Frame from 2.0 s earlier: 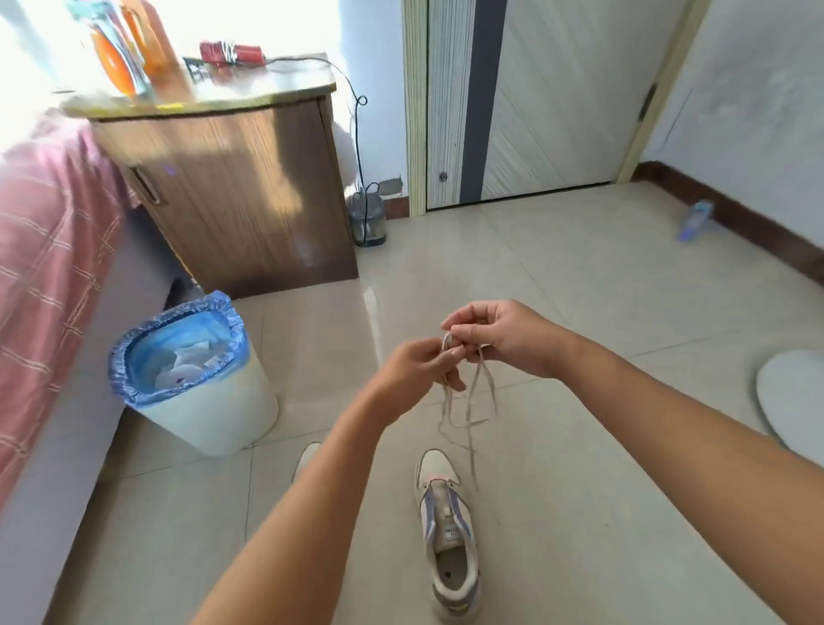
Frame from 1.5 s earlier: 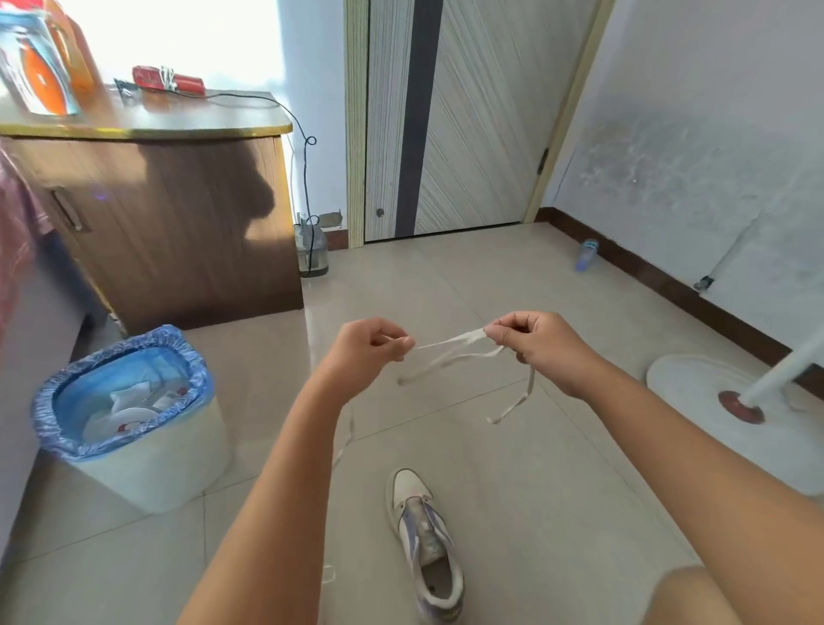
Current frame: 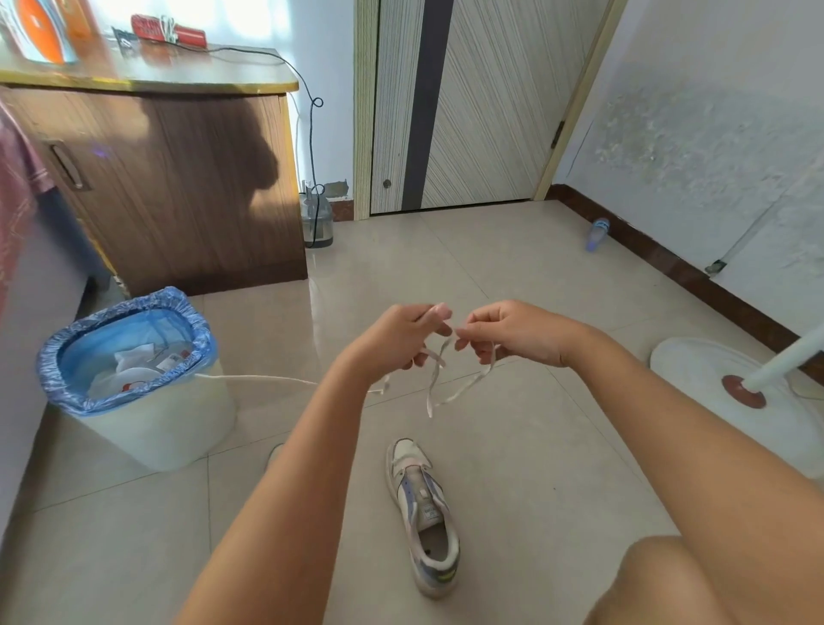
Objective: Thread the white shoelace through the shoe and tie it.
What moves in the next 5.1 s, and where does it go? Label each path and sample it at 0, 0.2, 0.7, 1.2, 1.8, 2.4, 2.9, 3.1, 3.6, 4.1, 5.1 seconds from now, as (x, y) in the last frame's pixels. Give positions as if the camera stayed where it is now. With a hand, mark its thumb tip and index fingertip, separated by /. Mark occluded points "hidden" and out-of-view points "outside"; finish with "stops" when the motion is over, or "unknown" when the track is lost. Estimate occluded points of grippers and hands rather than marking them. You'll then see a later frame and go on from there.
white shoelace: (435, 367) (431, 362) (411, 371) (448, 393) (451, 333) (450, 384) (453, 342) (468, 337) (432, 322) (378, 419) (382, 418)
left hand: (445, 315)/(447, 337) (437, 320)/(438, 344) (349, 342)/(347, 340) (426, 328)/(429, 349) (356, 326)/(359, 343) (431, 328)/(424, 312) (410, 356)/(413, 375) (375, 381)/(376, 400) (360, 395)/(366, 400) (393, 485)/(394, 485) (393, 467)/(393, 464)
right hand: (456, 325)/(458, 347) (462, 320)/(461, 342) (495, 318)/(500, 335) (478, 328)/(483, 347) (544, 315)/(554, 331) (447, 322)/(438, 327) (513, 296)/(506, 295) (551, 296)/(543, 294) (464, 292)/(459, 298) (446, 475)/(446, 471) (437, 461)/(435, 448)

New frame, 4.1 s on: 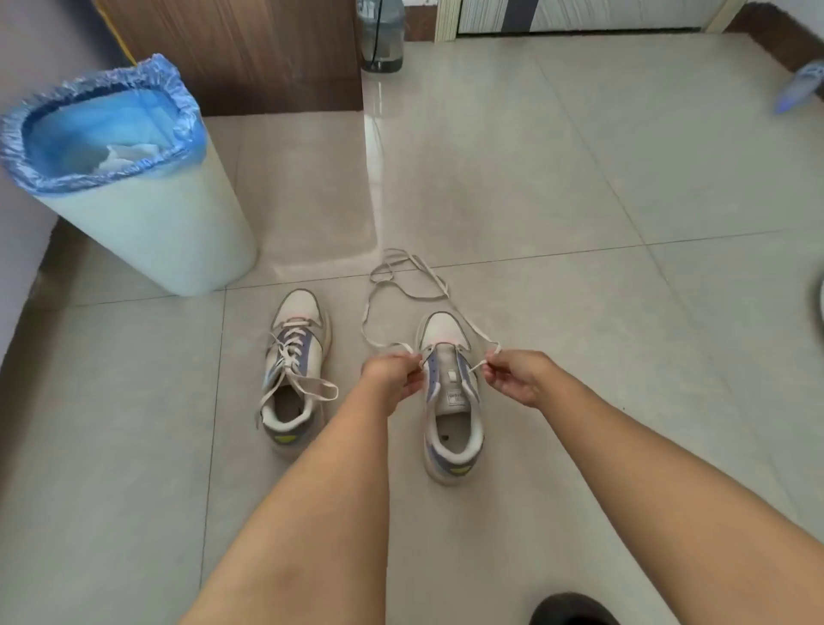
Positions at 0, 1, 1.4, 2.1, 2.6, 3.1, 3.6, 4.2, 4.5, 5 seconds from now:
white shoelace: (412, 281) (417, 281) (414, 281) (413, 281) (414, 283) (413, 284) (410, 284) (412, 284) (415, 282) (440, 293)
white and purple sneaker: (449, 396) (449, 396) (449, 396) (449, 396) (460, 404) (460, 404) (460, 404) (460, 402) (460, 392) (466, 388)
left hand: (417, 360)/(418, 360) (421, 340)/(421, 337) (425, 347)/(425, 342) (422, 350)/(424, 341) (431, 369)/(411, 327) (429, 368)/(430, 352) (436, 368)/(417, 350) (450, 404)/(429, 375) (435, 386)/(425, 379) (475, 379)/(467, 361)
right hand: (486, 363)/(486, 359) (478, 345)/(477, 329) (476, 351)/(473, 335) (464, 351)/(462, 341) (475, 364)/(482, 338) (470, 386)/(462, 362) (455, 389)/(455, 375) (460, 381)/(460, 391) (464, 377)/(459, 382) (483, 367)/(481, 372)

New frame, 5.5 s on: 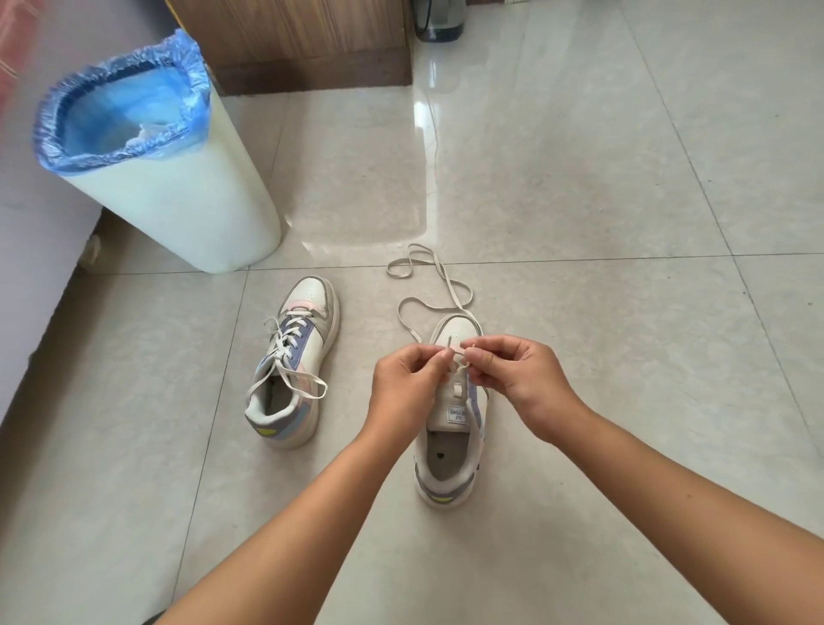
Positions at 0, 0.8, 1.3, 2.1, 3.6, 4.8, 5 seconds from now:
white shoelace: (435, 291) (450, 292) (495, 411) (498, 415) (435, 302) (396, 480) (397, 479)
white and purple sneaker: (451, 410) (456, 410) (470, 407) (468, 404) (432, 404) (427, 384) (424, 385)
left hand: (454, 353)/(458, 358) (481, 396)/(447, 367) (484, 398)/(450, 351) (495, 524)/(515, 462) (443, 159)/(424, 192) (398, 389)/(392, 356) (403, 385)/(389, 333)
right hand: (462, 355)/(460, 347) (467, 369)/(468, 374) (448, 549)/(447, 558) (477, 370)/(465, 384) (439, 367)/(435, 385) (379, 600)/outside (398, 586)/outside

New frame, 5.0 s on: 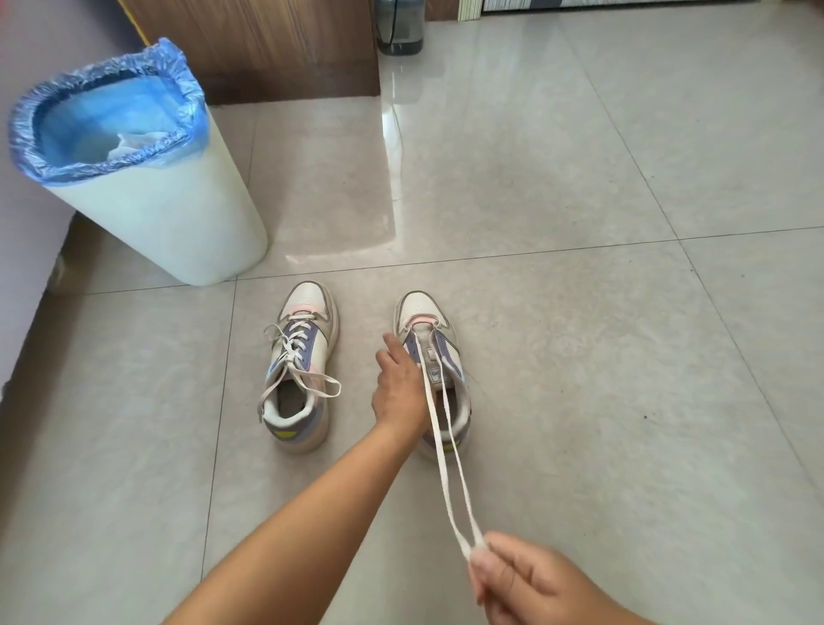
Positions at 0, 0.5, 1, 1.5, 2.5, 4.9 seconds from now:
white shoelace: (445, 451) (472, 441) (439, 398) (440, 436) (440, 410) (447, 392)
white and purple sneaker: (434, 375) (430, 376) (430, 376) (430, 377) (438, 374) (452, 386)
left hand: (414, 377)/(395, 328) (453, 385)/(464, 374) (460, 438)/(471, 437) (436, 373)/(425, 361) (411, 316)/(403, 322) (431, 349)/(439, 377)
right hand: (466, 543)/(490, 584) (485, 409)/(455, 452) (427, 350)/(415, 369) (420, 365)/(415, 378) (442, 385)/(435, 400) (439, 407)/(434, 425)

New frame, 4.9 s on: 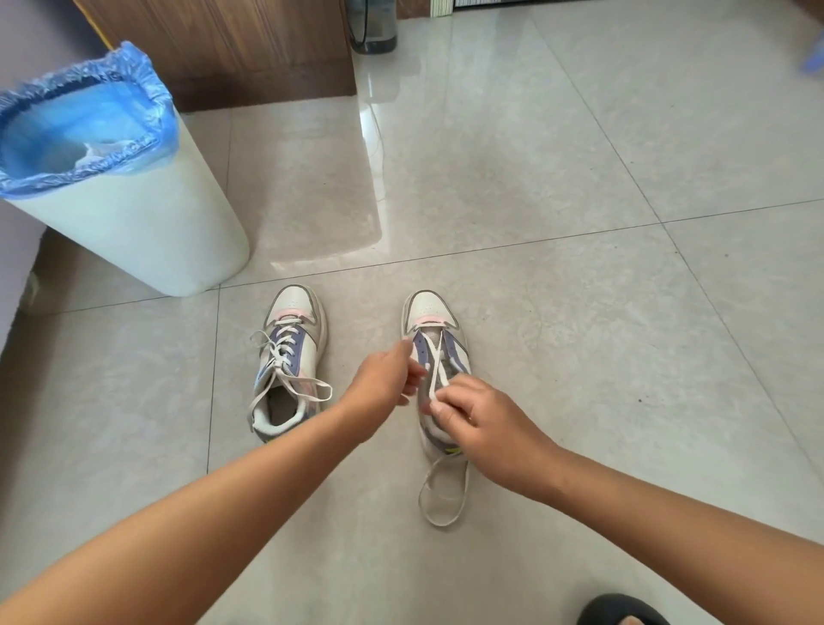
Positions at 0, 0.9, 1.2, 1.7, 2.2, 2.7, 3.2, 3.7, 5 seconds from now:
white shoelace: (439, 387) (468, 342) (433, 346) (405, 300) (409, 285) (422, 338) (422, 344) (427, 334) (439, 366)
white and purple sneaker: (436, 375) (436, 375) (436, 375) (436, 375) (436, 375) (438, 380) (437, 376) (432, 377) (442, 409)
left hand: (421, 345)/(431, 372) (353, 355)/(351, 384) (367, 343)/(367, 373) (338, 336)/(344, 361) (219, 384)/(227, 405) (390, 319)/(401, 326) (413, 332)/(409, 331) (413, 328)/(408, 326) (437, 369)/(422, 371)
right hand: (431, 402)/(428, 421) (630, 361)/(651, 380) (477, 343)/(482, 327) (466, 274)/(464, 290) (490, 254)/(478, 271) (452, 343)/(445, 348) (439, 344)/(438, 346) (438, 358)/(433, 353) (440, 374)/(438, 365)

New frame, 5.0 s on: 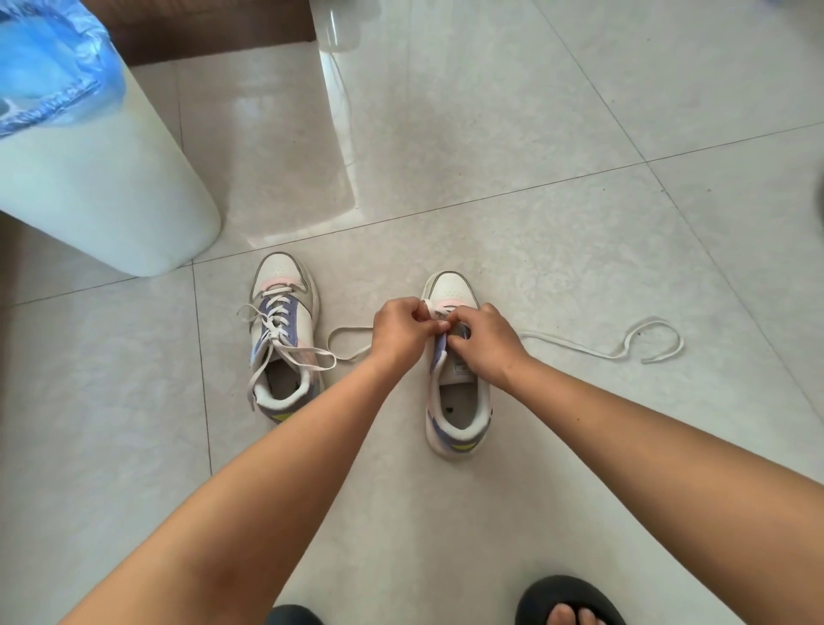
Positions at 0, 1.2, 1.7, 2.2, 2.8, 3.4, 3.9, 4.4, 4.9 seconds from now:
white shoelace: (444, 322) (475, 341) (446, 315) (448, 329) (448, 330) (444, 328) (443, 329) (467, 360) (471, 353)
left hand: (443, 326)/(428, 328) (442, 345)/(426, 342) (400, 295)/(401, 293) (397, 303)/(402, 308) (391, 322)/(395, 324) (379, 302)/(375, 286) (384, 319)/(387, 319) (428, 366)/(411, 358) (428, 373)/(418, 368)
right hand: (446, 330)/(442, 322) (505, 381)/(505, 370) (458, 342)/(454, 327) (459, 345)/(462, 349) (460, 346)/(464, 346) (458, 345)/(463, 340) (460, 341)/(465, 337) (524, 420)/(499, 413) (484, 361)/(487, 361)

